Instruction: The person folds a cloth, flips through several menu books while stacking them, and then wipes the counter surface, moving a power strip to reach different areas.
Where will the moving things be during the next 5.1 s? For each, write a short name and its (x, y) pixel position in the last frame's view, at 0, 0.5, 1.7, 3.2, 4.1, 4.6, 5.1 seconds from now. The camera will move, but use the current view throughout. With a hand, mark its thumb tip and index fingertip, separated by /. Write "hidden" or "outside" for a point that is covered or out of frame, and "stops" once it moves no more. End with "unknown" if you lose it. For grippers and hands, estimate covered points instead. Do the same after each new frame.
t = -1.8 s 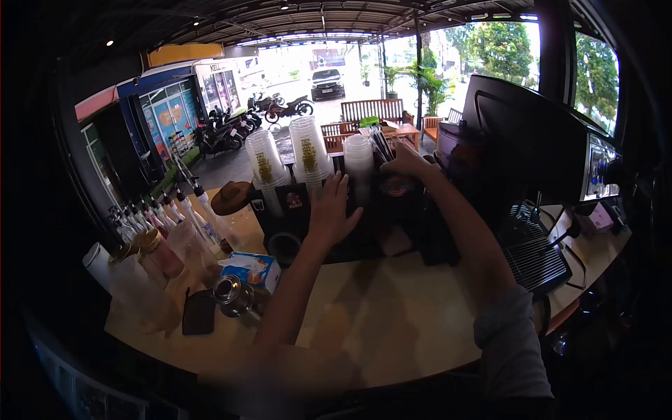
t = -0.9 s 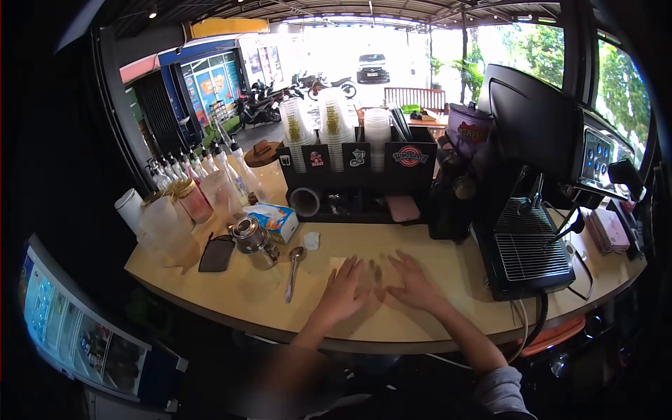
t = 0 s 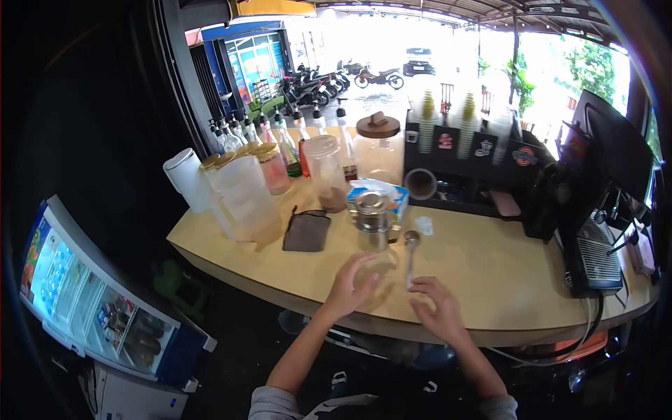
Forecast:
dark grey cloth: (306, 231) (312, 230) (277, 282) hidden hidden hidden hidden
left hand: (375, 273)/(374, 254) (307, 229)/(297, 211) (271, 257)/(265, 249) (586, 409)/(590, 405) unknown
right hand: (417, 295)/(416, 283) (304, 266)/(305, 250) (295, 287)/(304, 272) unknown

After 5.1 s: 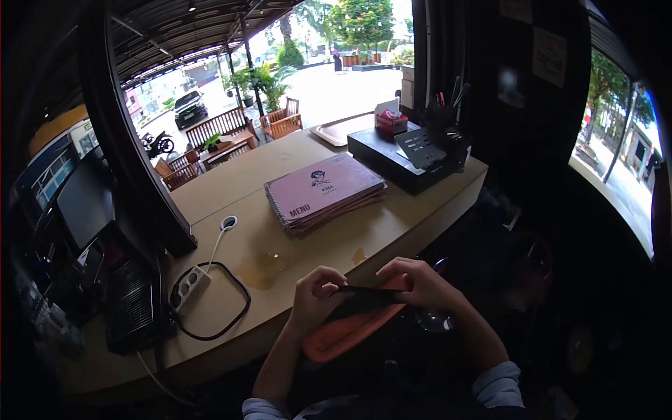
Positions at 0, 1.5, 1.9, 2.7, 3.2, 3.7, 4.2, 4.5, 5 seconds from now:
dark grey cloth: (363, 301) (393, 223) (381, 220) (378, 217) (351, 221) (356, 230) stops
pink spiral-bound menu book: (323, 187) (323, 187) (323, 187) (323, 187) (323, 187) (323, 188) (321, 184) (315, 174) (280, 198)
left hand: (347, 289)/(339, 274) (381, 215)/(369, 199) (390, 239)/(375, 224) (352, 261)/(343, 245) (287, 282)/(277, 268) (296, 246)/(288, 227) (313, 220)/(276, 203) (303, 206)/(273, 198) (267, 201)/(273, 211)
right hand: (387, 293)/(383, 274) (404, 203)/(404, 188) (385, 229)/(380, 215) (378, 228)/(375, 208) (352, 236)/(349, 222) (366, 182)/(369, 175) (366, 169)/(374, 167) (347, 134)/(340, 126) (323, 219)/(314, 191)

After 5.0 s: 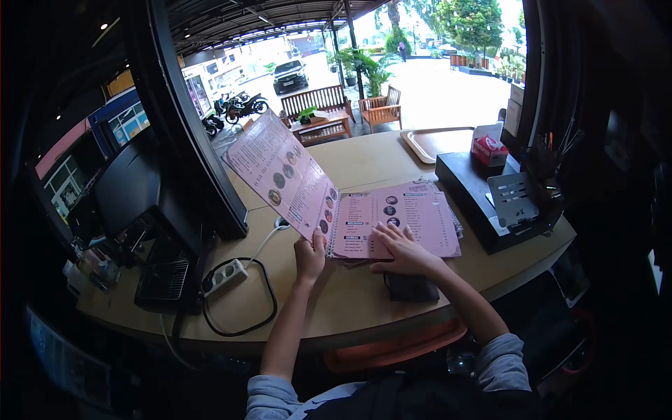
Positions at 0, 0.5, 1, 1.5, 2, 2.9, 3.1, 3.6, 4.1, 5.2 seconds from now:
dark grey cloth: (411, 283) (411, 283) (411, 283) (411, 283) (411, 283) (411, 283) (411, 283) (409, 272) (322, 258) (270, 312)
pink spiral-bound menu book: (341, 215) (330, 207) (361, 208) (354, 225) (352, 216) (278, 196) (284, 208) (298, 209) (288, 216) (288, 216)
pink spiral-bound menu book: (445, 205) (445, 205) (445, 205) (445, 205) (445, 205) (386, 191) stops
stack of pink menu books: (399, 233) (399, 233) (399, 233) (399, 233) (399, 233) (395, 206) stops
left hand: (317, 225)/(323, 236) (301, 222)/(307, 221) (314, 251)/(314, 226) (318, 258)/(322, 235) (280, 231)/(274, 223) (231, 230)/(241, 227) (233, 231)/(242, 230) (261, 226)/(261, 231) (252, 326)/(244, 318) (217, 301)/(216, 300)
right hand: (374, 263)/(375, 225) (400, 245)/(388, 222) (421, 219)/(408, 204) (417, 207)/(411, 210) (417, 203)/(407, 199) (379, 234)/(365, 202) (379, 228)/(367, 196) (394, 299)/(385, 270) (303, 269)/(301, 254) (263, 332)/(256, 313)

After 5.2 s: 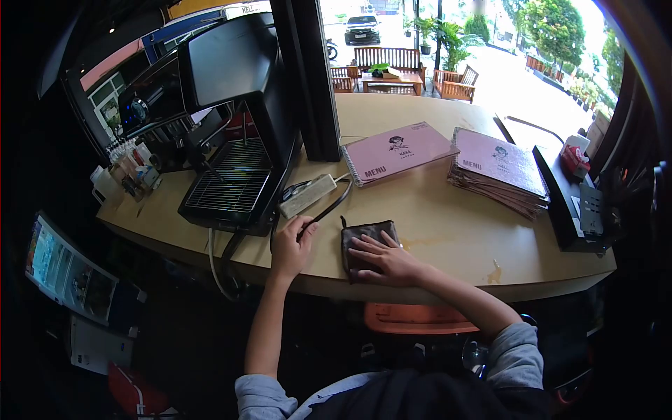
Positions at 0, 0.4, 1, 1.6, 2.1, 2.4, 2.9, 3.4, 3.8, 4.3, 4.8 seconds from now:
dark grey cloth: (370, 248) (361, 212) (388, 238) (389, 238) (389, 238) (390, 239) (390, 228) (390, 218) (335, 229) (489, 221) (495, 228)
white power strip with black cord: (308, 195) (305, 194) (316, 186) (306, 176) (302, 174) (314, 179) (311, 175) (306, 184) stops
left hand: (318, 222)/(313, 221) (326, 222)/(322, 221) (328, 189)/(315, 166) (311, 184)/(293, 160) (302, 182)/(284, 150) (323, 184)/(297, 157) (319, 180)/(300, 165) (346, 226)/(342, 207) (330, 193)/(333, 186) (335, 217)/(342, 207) (406, 245)/(404, 218)
right hand: (362, 270)/(354, 246) (343, 226)/(344, 206) (379, 260)/(371, 235) unknown

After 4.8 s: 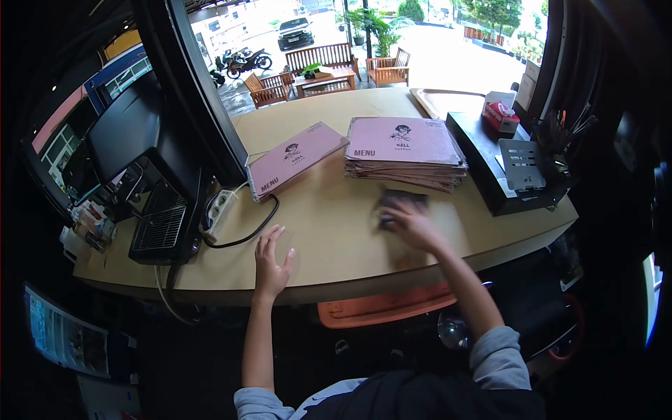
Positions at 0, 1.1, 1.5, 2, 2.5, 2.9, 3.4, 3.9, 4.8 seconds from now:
dark grey cloth: (401, 210) (262, 266) (350, 219) (222, 259) (313, 220) (422, 234) (500, 238) (510, 267) (356, 189)
left hand: (291, 249)/(282, 226) (229, 268)/(222, 259) (211, 274)/(202, 265) (187, 292)/(180, 285) (235, 265)/(230, 255) (338, 253)/(335, 241) (427, 267)/(428, 254) (500, 271)/(495, 251) (333, 143)/(321, 123)
right hand: (391, 223)/(385, 208) (260, 293)/(246, 276) (363, 225)/(371, 200) (203, 282)/(203, 257) (303, 242)/(300, 216) (398, 247)/(409, 223) (496, 247)/(498, 230) (532, 249)/(523, 242) (374, 141)/(376, 133)

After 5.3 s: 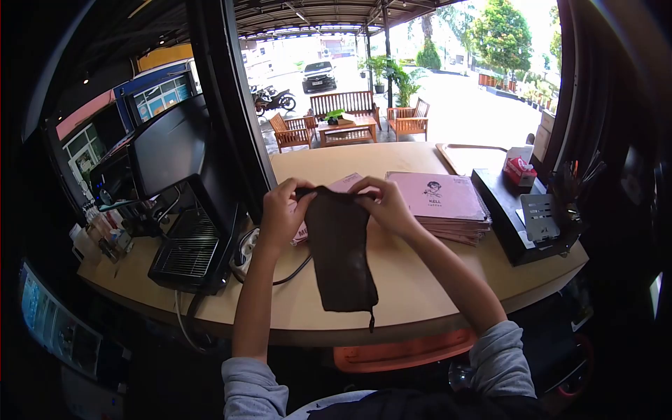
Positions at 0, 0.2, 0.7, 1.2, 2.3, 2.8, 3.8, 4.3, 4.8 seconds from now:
dark grey cloth: (340, 250) (315, 282) (311, 289) stops
pink spiral-bound menu book: (338, 189) (338, 189) (331, 205) (393, 236) (438, 287) stops
pink spiral-bound menu book: (435, 195) (435, 195) (435, 195) (435, 195) (435, 195) (408, 181) (444, 245) (444, 280) (452, 272)
stack of pink menu books: (437, 211) (437, 211) (437, 211) (437, 211) (434, 211) (410, 196) (418, 190) stops
left hand: (313, 192)/(311, 185) (294, 257)/(297, 253) (284, 260)/(284, 250) (330, 245)/(334, 236) (372, 212)/(357, 213) (364, 195)/(362, 200) (378, 250)/(386, 254) (396, 284)/(375, 279) (403, 261)/(398, 262)
right hand: (358, 196)/(351, 190) (333, 255)/(326, 247) (337, 202)/(337, 208) (430, 250)/(425, 246) (476, 226)/(478, 227) (446, 206)/(450, 200) (494, 242)/(490, 233) (488, 276)/(490, 264) (494, 271)/(500, 248)

